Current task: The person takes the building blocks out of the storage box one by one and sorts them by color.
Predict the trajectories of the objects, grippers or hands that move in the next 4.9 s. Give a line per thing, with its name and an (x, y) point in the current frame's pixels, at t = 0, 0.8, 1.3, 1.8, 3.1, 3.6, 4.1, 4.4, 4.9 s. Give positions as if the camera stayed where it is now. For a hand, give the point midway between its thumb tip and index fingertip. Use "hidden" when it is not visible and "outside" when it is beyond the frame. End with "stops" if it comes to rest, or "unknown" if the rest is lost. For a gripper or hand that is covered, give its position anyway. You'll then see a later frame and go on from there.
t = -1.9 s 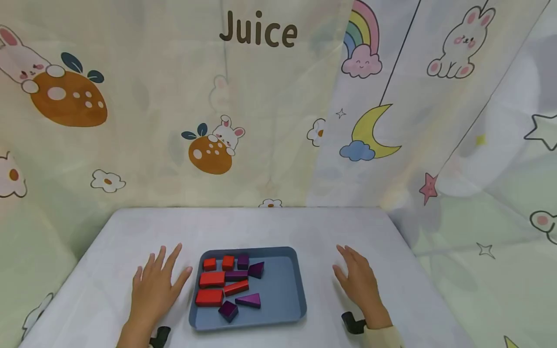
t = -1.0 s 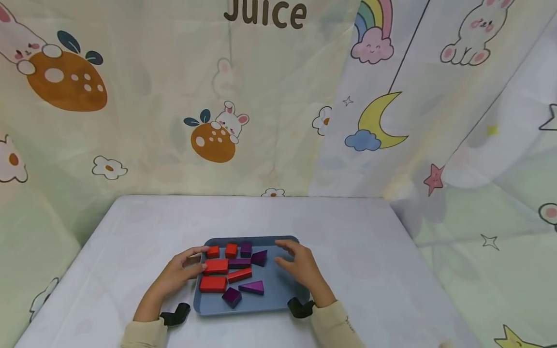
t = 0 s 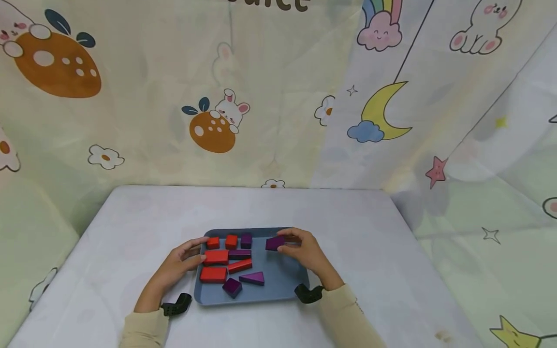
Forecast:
purple trapezoid block: (274, 244) (320, 235) stops
purple triangular block: (253, 278) (253, 278) (253, 278) (253, 278) (290, 261) (340, 239) (341, 234) stops
right hand: (280, 243) (326, 233) (330, 230) (302, 247) (292, 262) (343, 240) (345, 235) (343, 234) (328, 236)

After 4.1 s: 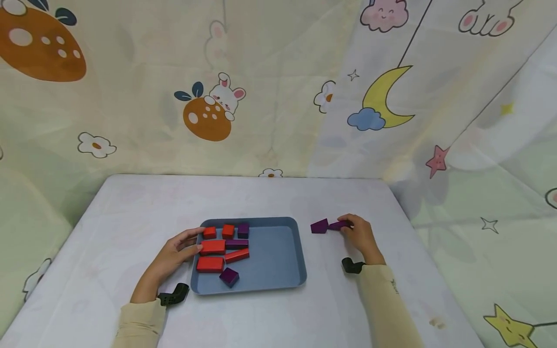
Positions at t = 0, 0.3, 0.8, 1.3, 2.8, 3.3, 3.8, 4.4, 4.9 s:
purple trapezoid block: (229, 277) (229, 277) (229, 277) (229, 277) (274, 258) (335, 234) (359, 221) (354, 224) (354, 224)
right hand: (344, 225) (342, 225) (326, 227) (278, 253) (281, 254) (348, 231) (369, 216) (362, 206) (299, 206)

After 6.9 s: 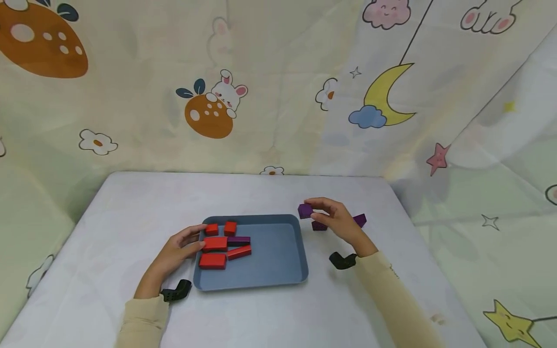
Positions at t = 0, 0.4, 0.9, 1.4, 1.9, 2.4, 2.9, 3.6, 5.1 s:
purple cube block: (305, 211) (355, 207) (374, 215) (370, 220) stops
purple bar block: (238, 241) (238, 241) (238, 241) (238, 241) (238, 241) (238, 241) (238, 241) (240, 240) (384, 212)
right hand: (311, 209) (361, 204) (380, 214) (379, 215) (348, 203) (295, 216) (262, 225) (248, 237) (395, 210)

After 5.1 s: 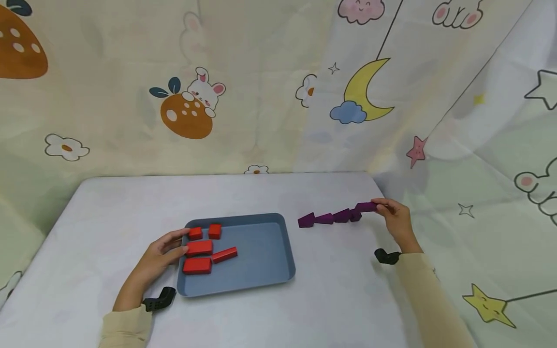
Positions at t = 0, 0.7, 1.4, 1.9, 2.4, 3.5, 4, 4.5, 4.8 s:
thin red bar block: (225, 255) (225, 255) (225, 255) (225, 255) (225, 255) (223, 256) (251, 247) (300, 229) (301, 233)
right hand: (378, 204) (380, 208) (375, 205) (331, 215) (289, 230) (230, 256) (260, 246) (308, 228) (311, 232)

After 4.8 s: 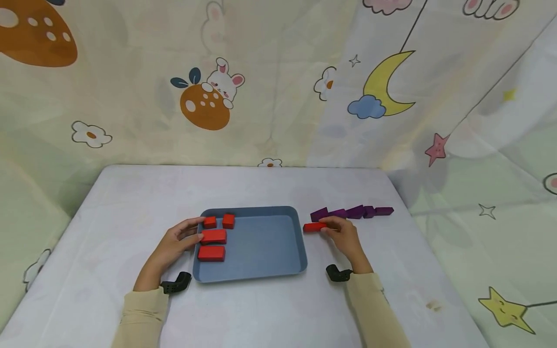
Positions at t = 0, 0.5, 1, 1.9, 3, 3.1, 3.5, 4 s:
wide red rectangular block: (211, 253) (211, 253) (211, 253) (211, 253) (242, 248) (252, 245) (293, 236) (336, 224)
right hand: (324, 227) (324, 227) (299, 231) (227, 249) (249, 246) (259, 245) (301, 235) (345, 224)

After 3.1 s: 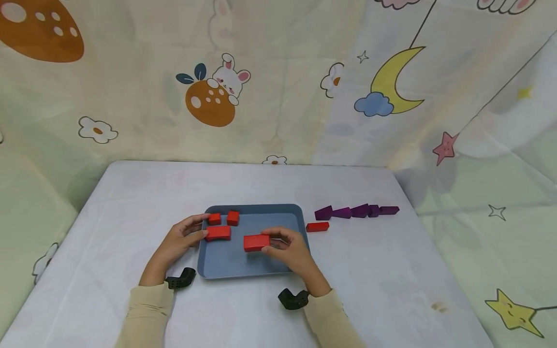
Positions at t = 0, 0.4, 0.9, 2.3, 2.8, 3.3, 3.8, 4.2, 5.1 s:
wide red rectangular block: (257, 243) (298, 234) (341, 223) (339, 228) stops
red cube block: (233, 218) (233, 218) (233, 218) (233, 218) (233, 218) (233, 218) (232, 219) (250, 212) (332, 218)
right hand: (263, 243) (306, 234) (350, 223) (317, 209) (272, 209) (246, 214) (234, 219) (253, 211) (337, 215)

